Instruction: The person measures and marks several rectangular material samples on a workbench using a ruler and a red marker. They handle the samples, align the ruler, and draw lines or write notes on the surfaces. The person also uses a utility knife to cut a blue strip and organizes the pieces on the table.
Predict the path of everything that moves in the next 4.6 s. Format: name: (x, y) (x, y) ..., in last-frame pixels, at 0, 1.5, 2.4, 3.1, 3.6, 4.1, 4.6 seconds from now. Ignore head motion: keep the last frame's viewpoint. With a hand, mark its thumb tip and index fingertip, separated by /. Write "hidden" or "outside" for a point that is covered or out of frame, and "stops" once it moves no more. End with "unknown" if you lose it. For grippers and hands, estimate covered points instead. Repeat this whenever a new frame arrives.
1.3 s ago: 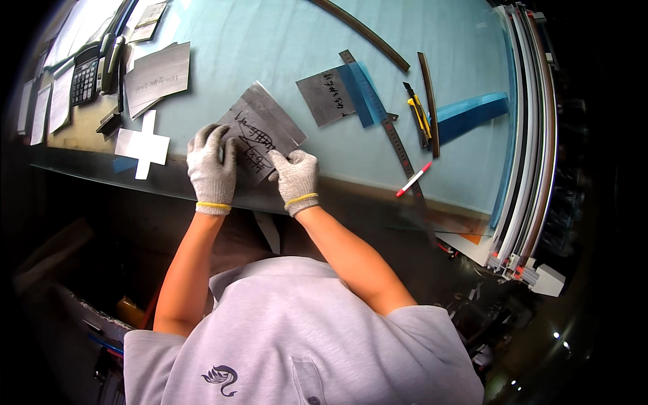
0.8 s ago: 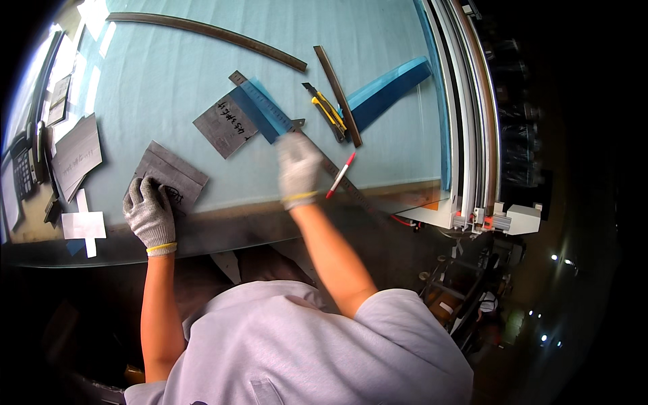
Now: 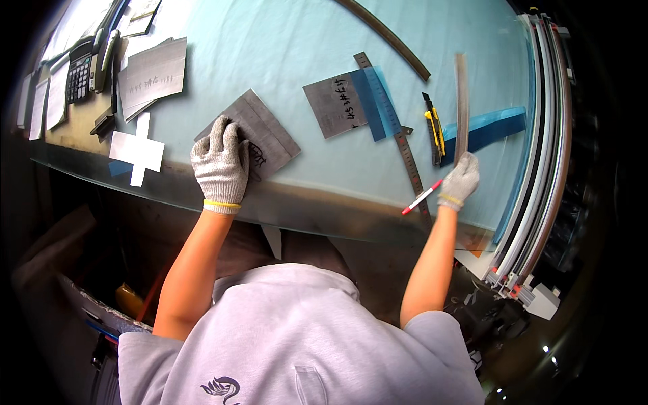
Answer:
grey sheet with black scribbles: (253, 137) (249, 150) (247, 149) (248, 149) (255, 143) (250, 133) (250, 133)
short brown metal straightedge: (462, 109) (265, 129) (266, 128) (266, 128) (271, 133) (269, 135) (264, 135)
yellow and black utility knife: (434, 129) (434, 129) (434, 129) (434, 129) (434, 129) (436, 117) (295, 101)
left hand: (240, 142)/(233, 124) (233, 149)/(234, 117) (228, 149)/(234, 118) (231, 148)/(234, 118) (258, 152)/(235, 109) (268, 155)/(233, 99) (273, 156)/(235, 103)
right hand: (463, 154)/(460, 153) (307, 206)/(303, 182) (308, 204)/(304, 180) (311, 204)/(303, 182) (310, 191)/(303, 175) (423, 132)/(436, 128) (304, 116)/(296, 74)

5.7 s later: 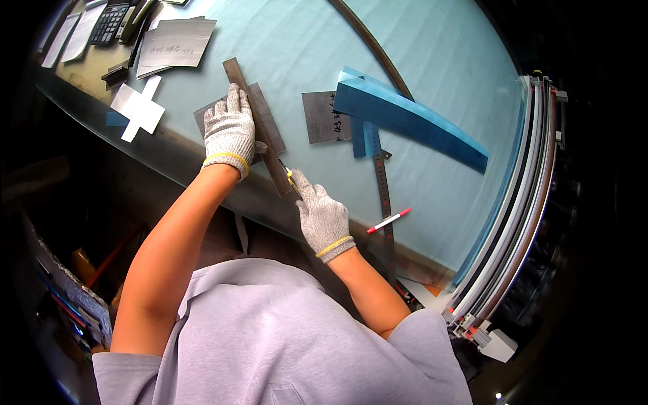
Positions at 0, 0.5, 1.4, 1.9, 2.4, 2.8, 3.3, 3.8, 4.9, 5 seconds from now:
grey sheet with black scribbles: (243, 125) (243, 125) (238, 133) (219, 152) (194, 158) (158, 152) (157, 74) hidden hidden hidden
short brown metal straightedge: (258, 127) (258, 125) (256, 115) (415, 139) (428, 166) stops
yellow and black utility knife: (292, 179) (442, 167) stops
grey labelled sheet with blue film edge: (333, 118) (333, 118) (333, 118) (333, 118) (333, 118) (333, 118) (333, 118) (339, 124) (265, 144) (263, 144)
stack of grey labelled sheets: (176, 46) (176, 46) (176, 46) (176, 46) (176, 46) (177, 46) (173, 26) (178, 44) stops
left hand: (257, 149)/(239, 92) (259, 147)/(240, 90) (245, 140)/(227, 100) (175, 164)/(171, 144) (188, 187)/(195, 188) (143, 180)/(149, 181) (131, 98)/(140, 98) (193, 124)/(194, 117) (236, 185)/(252, 161) (237, 186)/(254, 162)
right hand: (300, 204)/(297, 169) (353, 147)/(364, 126) (272, 163)/(289, 139) (412, 179)/(414, 174) (224, 173)/(230, 149) (198, 66)/(200, 38) (217, 42)/(205, 24) (373, 110)/(389, 105) (347, 197)/(359, 187) (364, 198)/(376, 187)

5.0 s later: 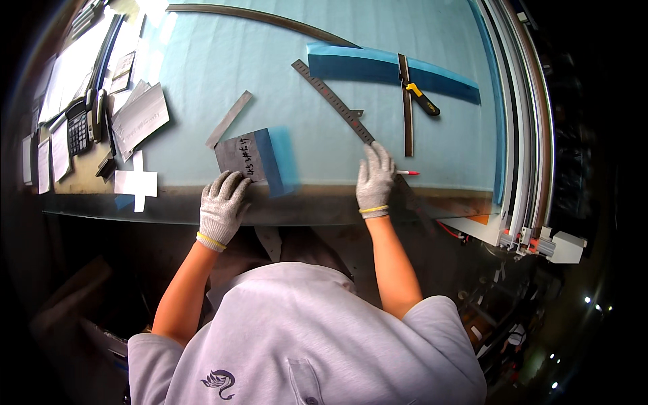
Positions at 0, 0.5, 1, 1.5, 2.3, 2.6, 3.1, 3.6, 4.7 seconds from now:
grey labelled sheet with blue film edge: (248, 160) (253, 165) (252, 167) (246, 167) (259, 174) (259, 174) (257, 175) stops
steel ruler: (364, 135) (364, 135) (370, 156) (362, 173) (328, 171) (323, 174) (322, 171) (327, 173) (331, 176)
red and white marker: (403, 172) (400, 179) (417, 237) (411, 236) (387, 175) (387, 181) (386, 178) (327, 174) (306, 174)
right hand: (362, 163)/(366, 147) (408, 184)/(412, 180) (399, 239)/(411, 228) (396, 241)/(402, 223) (380, 188)/(379, 173) (380, 195)/(378, 180) (379, 192)/(378, 176) (320, 166)/(322, 154) (287, 162)/(291, 163)

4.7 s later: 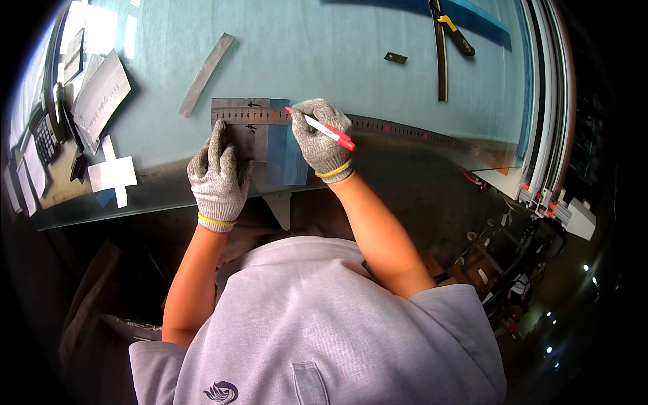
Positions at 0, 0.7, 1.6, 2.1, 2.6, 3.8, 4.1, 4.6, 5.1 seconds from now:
short brown metal straightedge: (440, 46) (440, 46) (440, 46) (440, 46) (440, 46) (440, 46) (440, 36) (426, 24) (273, 111)
grey labelled sheet with blue film edge: (249, 131) (251, 126) (251, 126) (251, 126) (251, 126) (247, 130) (233, 145) (232, 154) (206, 115)
steel ruler: (349, 123) (348, 120) (346, 139) (346, 138) (349, 140) (390, 96) (375, 90) stops
red and white marker: (322, 129) (340, 138) (339, 157) (345, 161) (318, 176) (386, 113) (382, 111) stops
narrow grey offcut strip: (206, 74) (206, 74) (206, 74) (206, 74) (206, 74) (206, 74) (206, 74) (227, 20) (229, 23)
left hand: (245, 163)/(232, 146) (247, 180)/(244, 152) (248, 181)/(246, 153) (247, 180)/(244, 153) (245, 180)/(243, 153) (245, 177)/(247, 156) (242, 184)/(245, 168) (229, 75)/(213, 51) (212, 135)/(202, 115)
right hand: (292, 111)/(299, 111) (326, 128)/(327, 112) (323, 146)/(327, 132) (323, 146)/(335, 128) (292, 159)/(293, 154) (389, 102)/(381, 81) (428, 73)/(445, 79) (436, 69)/(431, 67) (320, 152)/(319, 142)

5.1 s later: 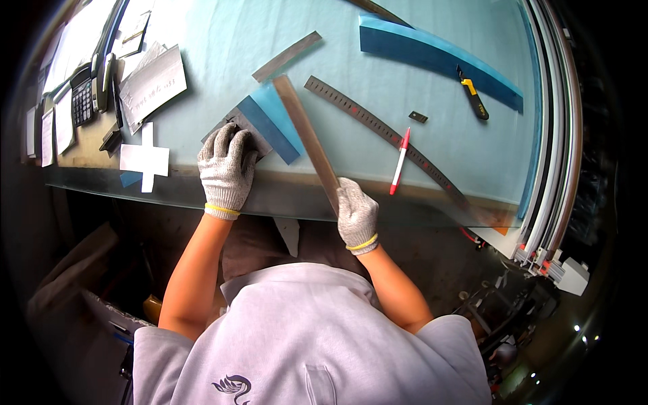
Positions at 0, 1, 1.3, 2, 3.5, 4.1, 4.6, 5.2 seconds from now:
short brown metal straightedge: (309, 145) (267, 139) (267, 139) (267, 140) (274, 141) stops
yellow and black utility knife: (473, 95) (473, 95) (473, 95) (473, 95) (403, 95) (276, 122) (324, 183) (376, 114)
short blue film offcut: hidden hidden hidden hidden hidden hidden (285, 118) (296, 100)
left hand: (248, 153)/(245, 132) (260, 159)/(242, 120) (260, 155)/(241, 119) (258, 156)/(241, 119) (273, 153)/(238, 102) (274, 150)/(245, 102) stops
right hand: (340, 189)/(340, 180) (324, 208)/(316, 185) (323, 210)/(315, 186) (324, 210)/(316, 185) (395, 106)/(403, 81) (291, 139)/(274, 105) (341, 201)/(324, 168) (372, 131)/(371, 96)

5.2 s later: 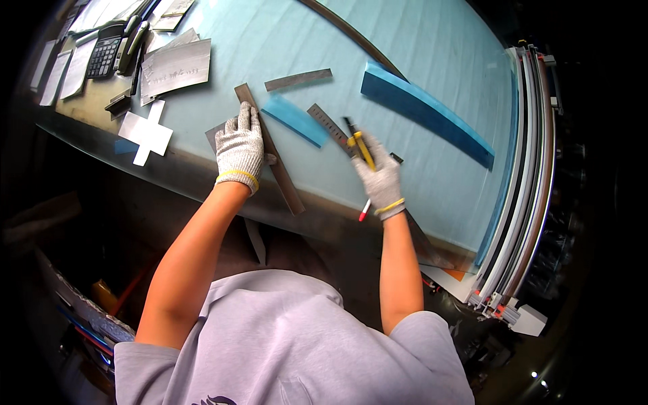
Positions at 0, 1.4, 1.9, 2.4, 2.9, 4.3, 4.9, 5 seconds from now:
short brown metal straightedge: (270, 152) (317, 61) (329, 58) stops
yellow and black utility knife: (361, 147) (396, 145) stops
grey labelled sheet with blue film edge: (239, 145) (252, 153) (248, 151) (254, 148) (238, 153) (236, 145) stops
steel ruler: (375, 180) (375, 180) (375, 180) (356, 180) (354, 165) (165, 163) (185, 169) (188, 174)
red and white marker: (367, 208) (367, 208) (390, 204) (393, 260) (357, 271) (167, 160) (162, 155) (166, 160)
left hand: (267, 161)/(251, 109) (231, 165)/(238, 149) (231, 159)/(237, 149) (234, 167)/(239, 149) (222, 166)/(219, 132) (124, 125)/(115, 129) stops
right hand: (355, 161)/(360, 132) (351, 98)/(353, 86) (388, 205)/(390, 187) (368, 260)/(392, 250) (354, 262)/(360, 256) (174, 180)/(173, 157) (164, 171)/(170, 155) (167, 176)/(173, 158)

